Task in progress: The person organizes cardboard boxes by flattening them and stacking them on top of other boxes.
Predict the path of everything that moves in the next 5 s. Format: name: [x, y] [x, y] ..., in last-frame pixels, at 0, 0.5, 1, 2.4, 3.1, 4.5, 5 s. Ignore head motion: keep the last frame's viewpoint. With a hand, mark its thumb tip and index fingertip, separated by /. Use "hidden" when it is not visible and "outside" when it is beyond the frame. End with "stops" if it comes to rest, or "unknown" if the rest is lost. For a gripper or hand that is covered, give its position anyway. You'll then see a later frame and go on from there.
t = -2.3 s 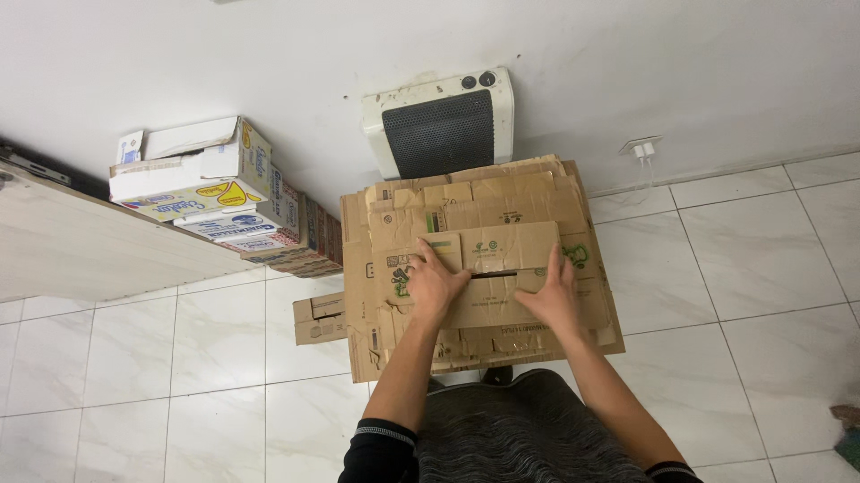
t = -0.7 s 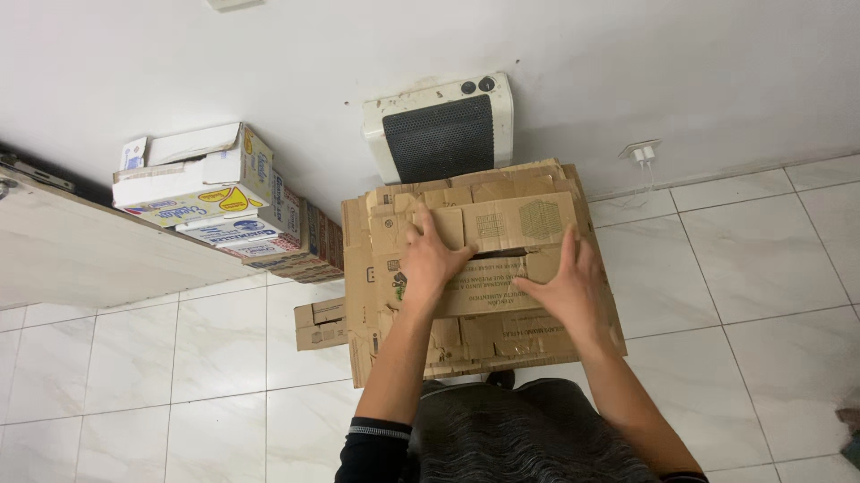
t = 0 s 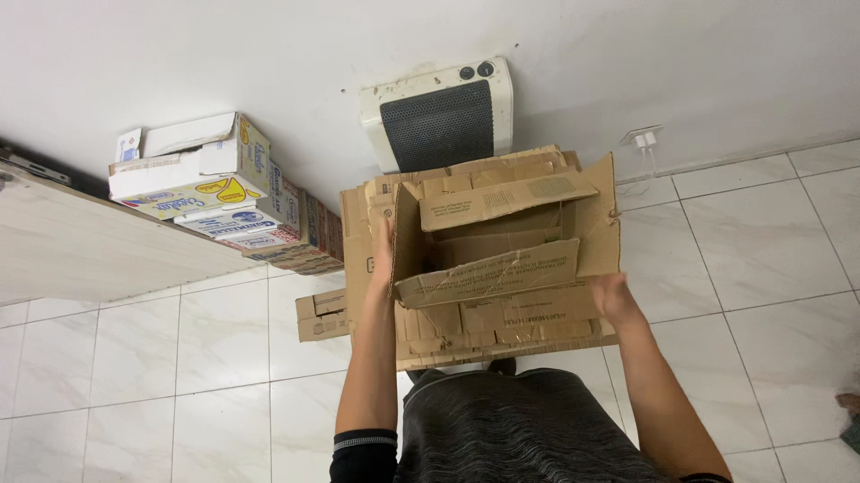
brown cardboard box with green print: [500, 244] [512, 249] [484, 256] [504, 248] stops
brown Oreo cardboard box: [322, 315] [322, 315] [322, 315] [322, 315] [315, 313] [262, 327] [446, 267]
left hand: [395, 196]/[408, 203] [401, 223]/[385, 208] [392, 261]/[367, 253] [300, 422]/[298, 415] [323, 347]/[309, 345] [260, 337]/[234, 306] [425, 264]/[375, 238]
right hand: [606, 275]/[591, 245] [589, 275]/[596, 253] [571, 240]/[600, 217] [336, 384]/[342, 389] [348, 332]/[370, 321] [359, 339]/[400, 293] [501, 282]/[552, 238]

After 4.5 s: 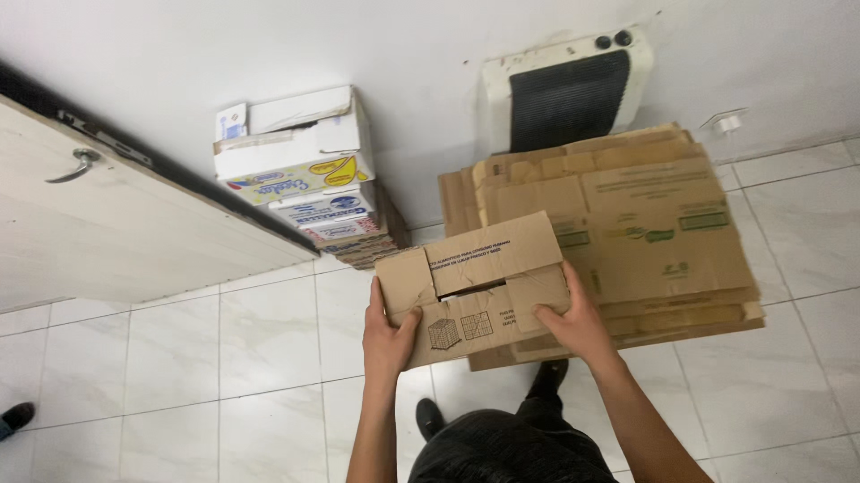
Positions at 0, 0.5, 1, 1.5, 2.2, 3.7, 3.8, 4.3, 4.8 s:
brown Oreo cardboard box: [473, 288] [642, 230] [631, 233] [632, 230] [648, 213] [636, 213] [627, 212] [599, 250] [591, 250]
left hand: [418, 310]/[374, 280] [602, 227]/[530, 204] [581, 228]/[527, 206] [521, 202]/[515, 212] [613, 195]/[538, 180] [522, 186]/[505, 166] [523, 201]/[498, 180] [515, 265]/[483, 247] [519, 267]/[487, 255]
right hand: [533, 309]/[562, 261] [683, 246]/[730, 200] [684, 247]/[720, 189] [769, 212]/[720, 198] [738, 210]/[757, 171] [731, 253]/[746, 219] [770, 222]/[770, 212] [710, 237]/[738, 217] [697, 240]/[716, 221]

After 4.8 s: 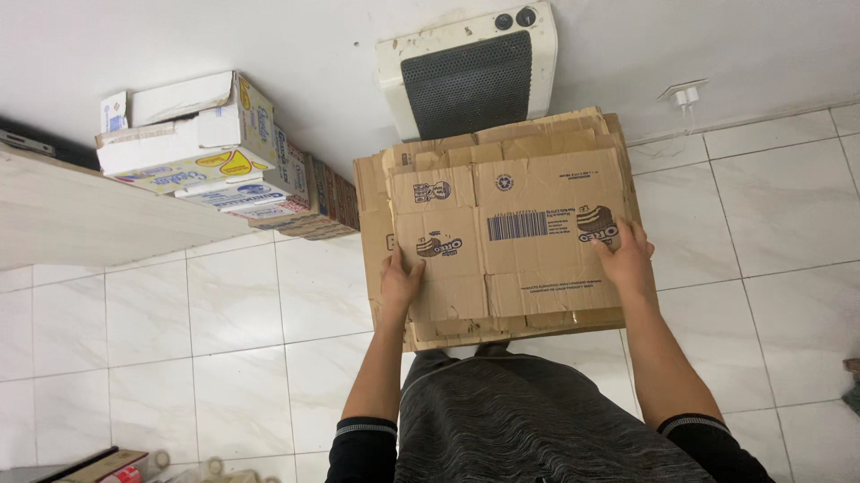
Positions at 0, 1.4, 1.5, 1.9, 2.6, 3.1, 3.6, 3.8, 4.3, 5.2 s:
brown Oreo cardboard box: [511, 237] [552, 205] stops
white and yellow Escolar box: [188, 134] [188, 134] [188, 134] [188, 134] [194, 125] [189, 157] [234, 261] [283, 273] [427, 284] [490, 229]
right hand: [594, 238]/[619, 217] [377, 283]/[381, 279] [364, 266]/[368, 262] [307, 172]/[319, 167] [272, 126]/[289, 123] [275, 162]/[295, 146] [327, 268]/[340, 247] [369, 283]/[382, 261] [488, 297]/[517, 271] [539, 237]/[593, 192]

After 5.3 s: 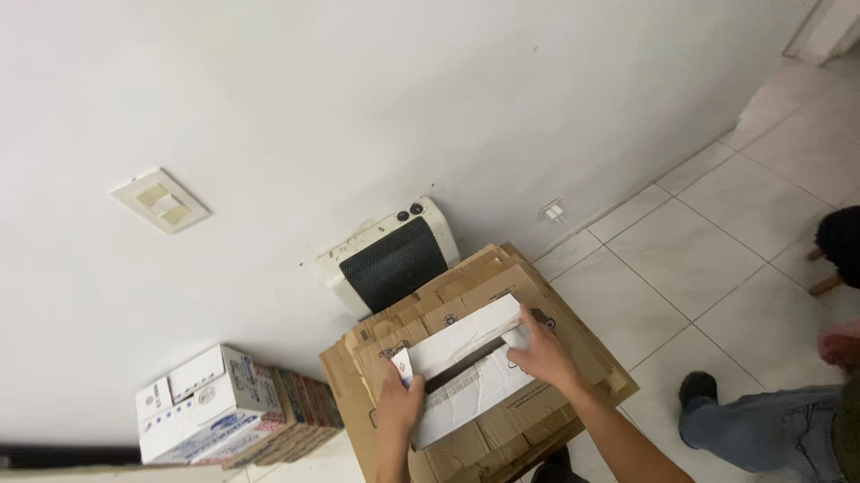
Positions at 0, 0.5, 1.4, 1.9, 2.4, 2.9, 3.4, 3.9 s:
white and yellow Escolar box: [464, 369] [467, 357] [485, 339] [485, 339] [491, 352] [489, 348] [486, 375] [488, 372]
left hand: [414, 377]/[384, 357] [363, 410]/[381, 394] [455, 357]/[390, 362] [385, 400]/[369, 397] [376, 389]/[372, 386] [384, 398]/[368, 397] [406, 424]/[367, 432] [421, 421]/[388, 422]
right hand: [514, 350]/[526, 303] [551, 291]/[528, 293] [522, 338]/[518, 270] [571, 271]/[541, 262] [565, 356]/[542, 314] [559, 311]/[557, 298] [542, 327]/[548, 301] [548, 332]/[550, 310]

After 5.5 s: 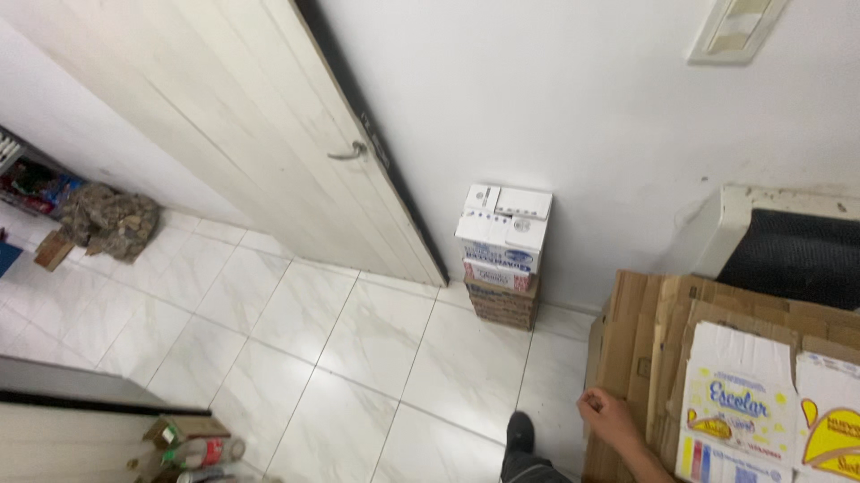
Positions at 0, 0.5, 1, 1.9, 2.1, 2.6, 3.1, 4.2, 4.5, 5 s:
white and blue Guaymallen box: [504, 228] [504, 228] [504, 224] [507, 216] [523, 220] [675, 363] [810, 447] outside outside outside
right hand: [578, 400]/[577, 403] [546, 304]/[545, 312] [536, 242]/[559, 250] [534, 232]/[556, 240] [541, 232]/[578, 248] [706, 405]/[761, 426] outside outside outside outside

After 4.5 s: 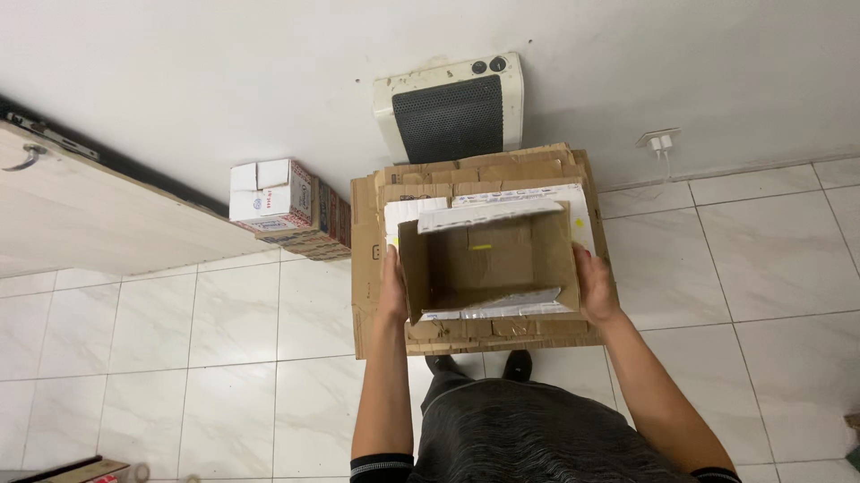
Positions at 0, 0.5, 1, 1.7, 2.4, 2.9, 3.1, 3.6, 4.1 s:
white and blue Guaymallen box: [486, 262] [503, 238] [490, 245] [500, 224] [501, 241] [493, 256] [493, 259] [502, 258] [516, 255]
left hand: [394, 236]/[418, 236] [420, 230]/[429, 231] [479, 237]/[410, 204] [434, 223]/[417, 209] [424, 239]/[419, 211] [416, 262]/[390, 241] [420, 274]/[395, 250] [414, 286]/[399, 269] [317, 437]/[318, 432]
right hand: [592, 248]/[565, 232] [588, 235]/[568, 203] [561, 271]/[570, 213] [591, 244]/[585, 201] [553, 291]/[557, 252] [572, 250]/[583, 246] [565, 253]/[585, 238] [561, 261]/[572, 243] [417, 318]/[418, 315]

